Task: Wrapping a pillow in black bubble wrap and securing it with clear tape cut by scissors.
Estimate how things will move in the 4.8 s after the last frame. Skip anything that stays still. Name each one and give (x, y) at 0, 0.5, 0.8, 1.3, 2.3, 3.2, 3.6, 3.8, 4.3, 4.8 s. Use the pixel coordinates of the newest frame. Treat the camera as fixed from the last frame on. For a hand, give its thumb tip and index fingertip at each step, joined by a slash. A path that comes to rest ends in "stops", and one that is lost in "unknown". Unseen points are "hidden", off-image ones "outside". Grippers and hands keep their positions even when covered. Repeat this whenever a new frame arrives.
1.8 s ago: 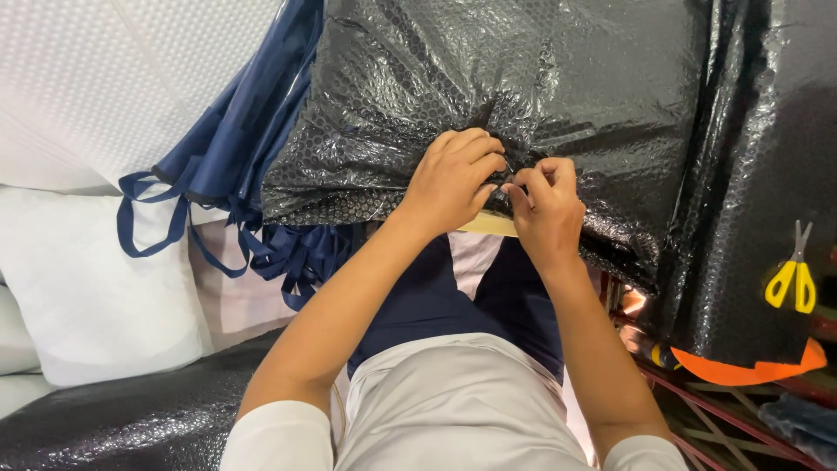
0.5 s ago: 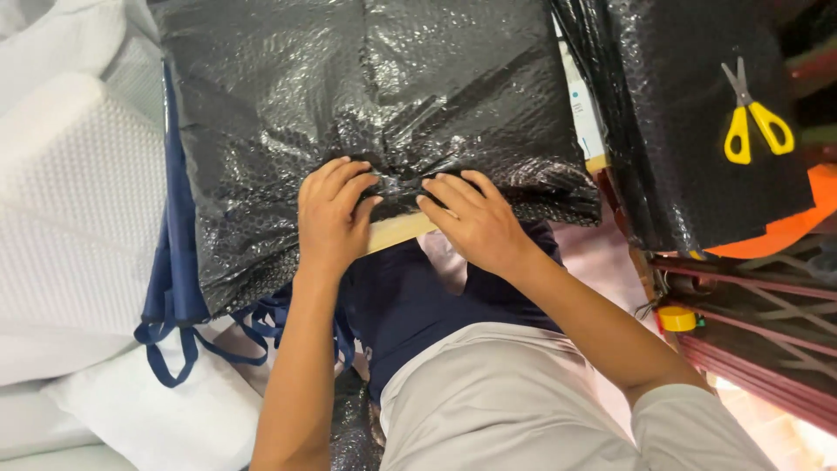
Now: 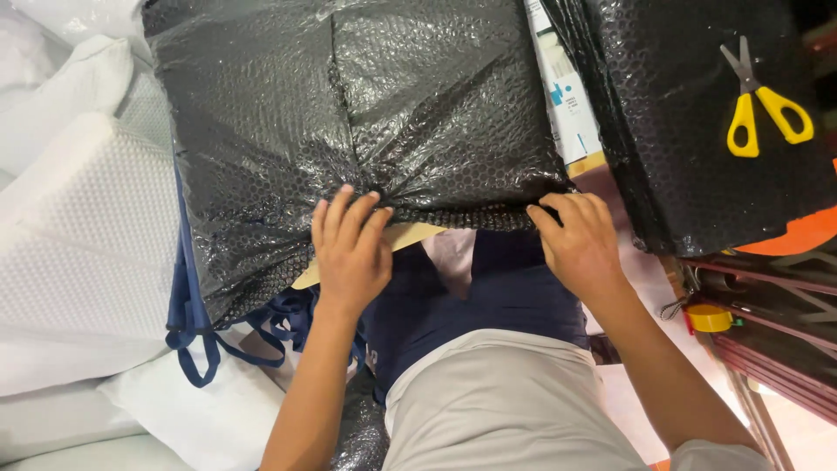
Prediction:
pillow wrapped in black bubble wrap: (351, 111) (348, 116) (349, 111) (357, 114) (323, 106) (353, 89) stops
left hand: (383, 229)/(393, 209) (445, 227)/(433, 218) (441, 228)/(433, 215) (475, 226)/(464, 191) (536, 177)/(541, 150) outside (809, 28)/(810, 25) (800, 56)/(799, 38) (786, 98)/(786, 71) (759, 115)/(804, 74)
right hand: (541, 214)/(530, 210) (553, 232)/(549, 232) (573, 229)/(572, 225) (588, 211)/(586, 212) (540, 166)/(544, 158) (820, 29)/outside (799, 67)/(816, 58) (801, 80)/(806, 72) (778, 108)/(776, 103) (772, 110)/(767, 110)

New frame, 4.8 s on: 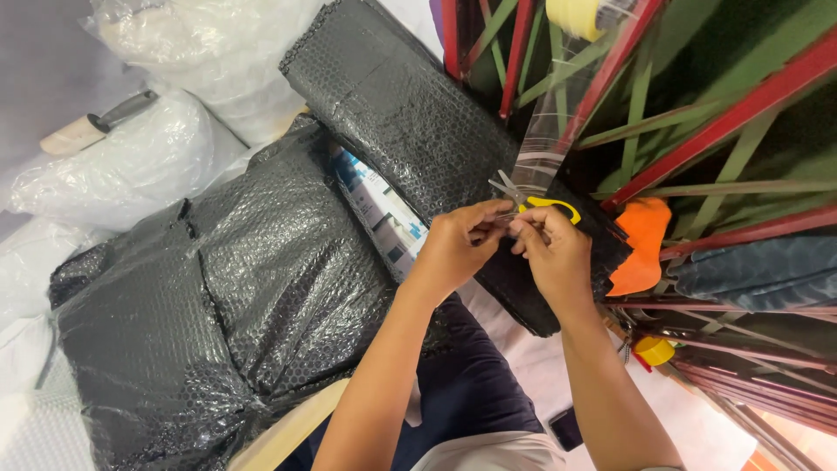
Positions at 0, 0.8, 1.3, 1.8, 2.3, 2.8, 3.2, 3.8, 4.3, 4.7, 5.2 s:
yellow-handled scissors: (536, 205) (536, 205) (535, 218) (542, 262) (517, 249) (513, 246) (509, 246) (524, 238) (550, 216) (547, 213) (555, 211)
roll of clear tape: (582, 13) (579, 25) (575, 33) (594, 38) (595, 33) (599, 32) (597, 28) (599, 42) (599, 42) hidden hidden
small piece of clear tape: hidden hidden hidden hidden hidden hidden hidden (465, 247) (406, 306) (368, 336) (381, 384)
left hand: (501, 236)/(508, 202) (477, 232)/(481, 228) (462, 232)/(465, 228) (454, 228)/(456, 224) (455, 230)/(458, 227) (458, 232)/(461, 230) (458, 233)/(462, 230) (453, 245)/(455, 245) (388, 307)/(393, 304) (356, 343)/(359, 337) (371, 376)/(373, 374)
right hand: (518, 222)/(517, 222) (538, 226)/(541, 213) (542, 241)/(561, 221) (551, 291)/(555, 273) (529, 279)/(530, 261) (521, 276)/(523, 255) (518, 268)/(521, 260) (533, 268)/(546, 252) (552, 241)/(580, 241) (551, 236)/(564, 227) (456, 339)/(438, 332)

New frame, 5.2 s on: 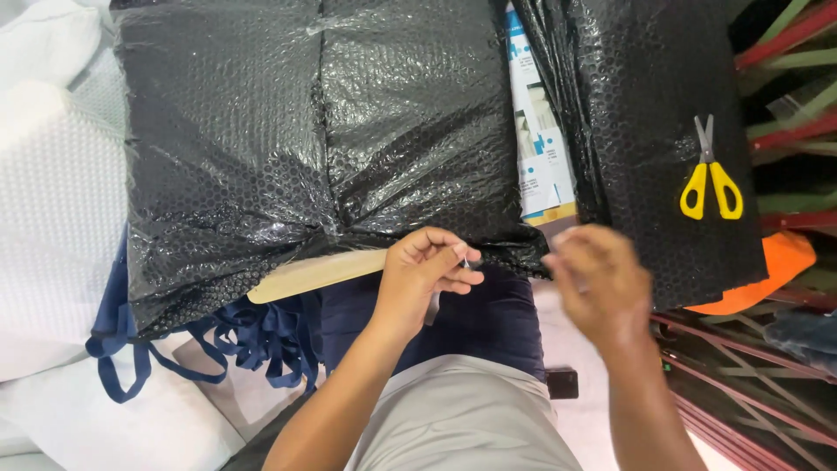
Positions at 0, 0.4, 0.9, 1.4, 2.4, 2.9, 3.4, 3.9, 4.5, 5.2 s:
pillow wrapped in black bubble wrap: (318, 124) (318, 124) (318, 124) (358, 107) (336, 113) (337, 106) (330, 105) (321, 106) (318, 114) (306, 124)
small piece of clear tape: (466, 260) (462, 285) (484, 302) (568, 274) (524, 210) (515, 202) (508, 199) (520, 198) (502, 194) (497, 191)
left hand: (460, 248)/(460, 247) (452, 287)/(454, 288) (467, 296)/(470, 296) (514, 238)/(530, 212) (516, 228)/(507, 202) (512, 196)/(507, 191) (505, 185)/(501, 179) (494, 183)/(486, 175) stops
right hand: (562, 253)/(560, 237) (477, 294)/(466, 292) (483, 298)/(482, 306) (542, 274)/(572, 277) (521, 212)/(565, 181) (517, 203)/(560, 168) (511, 200)/(553, 168) (518, 194)/(544, 178) (511, 192)/(517, 180) (507, 197)/(509, 185)

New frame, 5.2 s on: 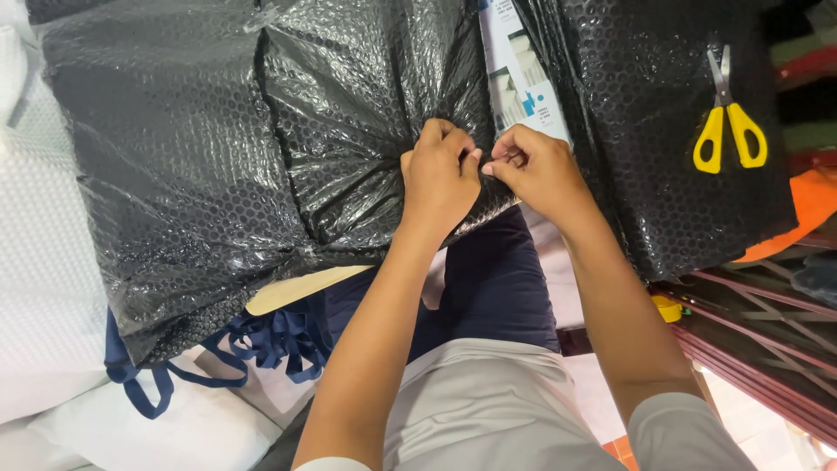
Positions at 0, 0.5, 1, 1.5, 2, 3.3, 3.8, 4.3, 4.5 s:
pillow wrapped in black bubble wrap: (268, 118) (272, 133) (304, 137) (261, 157) (246, 144) (231, 170) (257, 131) (258, 85) (298, 88)
yellow-handled scissors: (726, 118) (726, 118) (726, 118) (726, 118) (726, 118) (726, 118) (726, 118) (743, 85) (743, 102)
left hand: (477, 156)/(470, 157) (486, 177)/(475, 144) (483, 172)/(476, 148) (303, 179)/(298, 156) (194, 362)/(162, 343) (199, 306)/(212, 300) (192, 279)/(221, 276) (227, 304)/(241, 275) (395, 199)/(399, 171)
right hand: (496, 169)/(496, 156) (493, 166)/(517, 126) (526, 106)/(533, 120) (438, 236)/(414, 205) (411, 208)/(363, 186) (234, 296)/(240, 286) (259, 298)/(261, 284) (732, 122)/(770, 118) (717, 136)/(760, 128)

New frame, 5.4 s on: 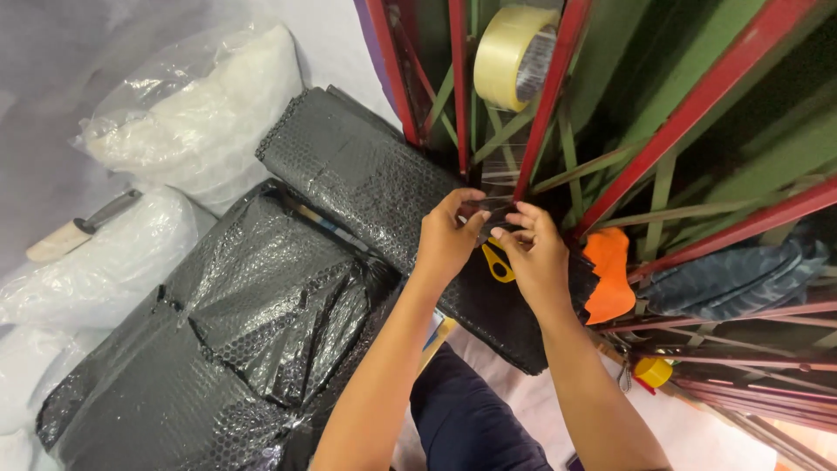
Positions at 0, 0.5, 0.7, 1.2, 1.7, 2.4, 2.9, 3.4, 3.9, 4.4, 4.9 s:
yellow-handled scissors: (496, 258) (496, 258) (496, 258) (496, 258) (496, 258) (508, 245) (513, 282) (483, 327) (477, 316) (479, 314) (494, 311)
roll of clear tape: (519, 58) (525, 46) (524, 52) (521, 66) (523, 82) (526, 102) (523, 95) (531, 99) (535, 101) stops
left hand: (482, 216)/(480, 199) (447, 260)/(460, 249) (451, 278)/(457, 264) (441, 277)/(447, 274) (441, 293)/(445, 288) (433, 286)/(437, 283) (425, 292)/(431, 290) (425, 296)/(431, 294) (427, 297)/(433, 295) (432, 297)/(439, 295) (426, 306)/(432, 305)
right hand: (495, 232)/(514, 211) (463, 268)/(467, 265) (460, 269)/(464, 267) (447, 280)/(450, 277) (448, 289)/(453, 286) (526, 257)/(544, 242) (533, 300)/(546, 282) (511, 341)/(509, 322) (503, 331)/(502, 313) (499, 324)/(499, 318) (513, 332)/(524, 312)

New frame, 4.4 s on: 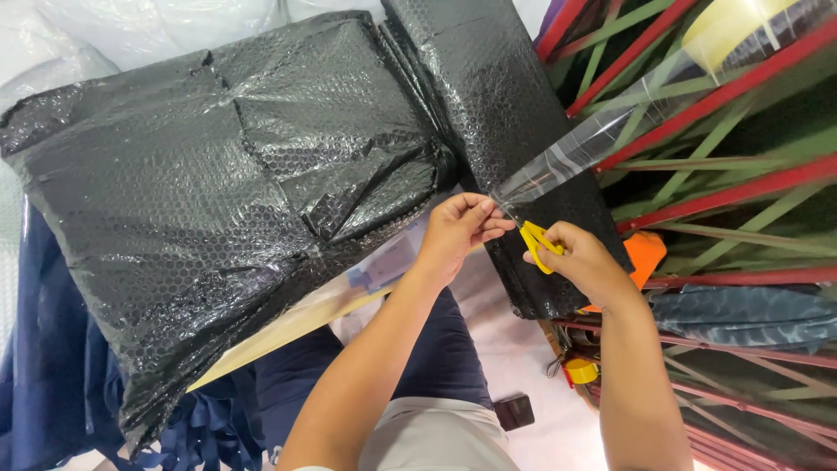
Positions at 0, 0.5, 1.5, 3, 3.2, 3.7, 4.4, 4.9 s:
pillow wrapped in black bubble wrap: (229, 190) (229, 190) (229, 190) (224, 202) (233, 191) (239, 190) (252, 179) (225, 188)
yellow-handled scissors: (530, 235) (539, 239) (465, 221) stops
small piece of clear tape: hidden (492, 218) (324, 305) (193, 317) (198, 309) (211, 298) (196, 315) (98, 357)
left hand: (486, 202)/(490, 204) (476, 209)/(481, 211) (311, 304)/(310, 287) (181, 399)/(168, 407) (188, 375)/(165, 380) (183, 387)/(154, 378) (172, 354)/(182, 351) (179, 351)/(188, 352)
right hand: (535, 254)/(535, 249) (546, 265)/(558, 252) (368, 300)/(359, 287) (223, 340)/(201, 325) (230, 333)/(207, 317) (234, 329)/(220, 304) (215, 341)/(201, 321) (142, 368)/(99, 359)

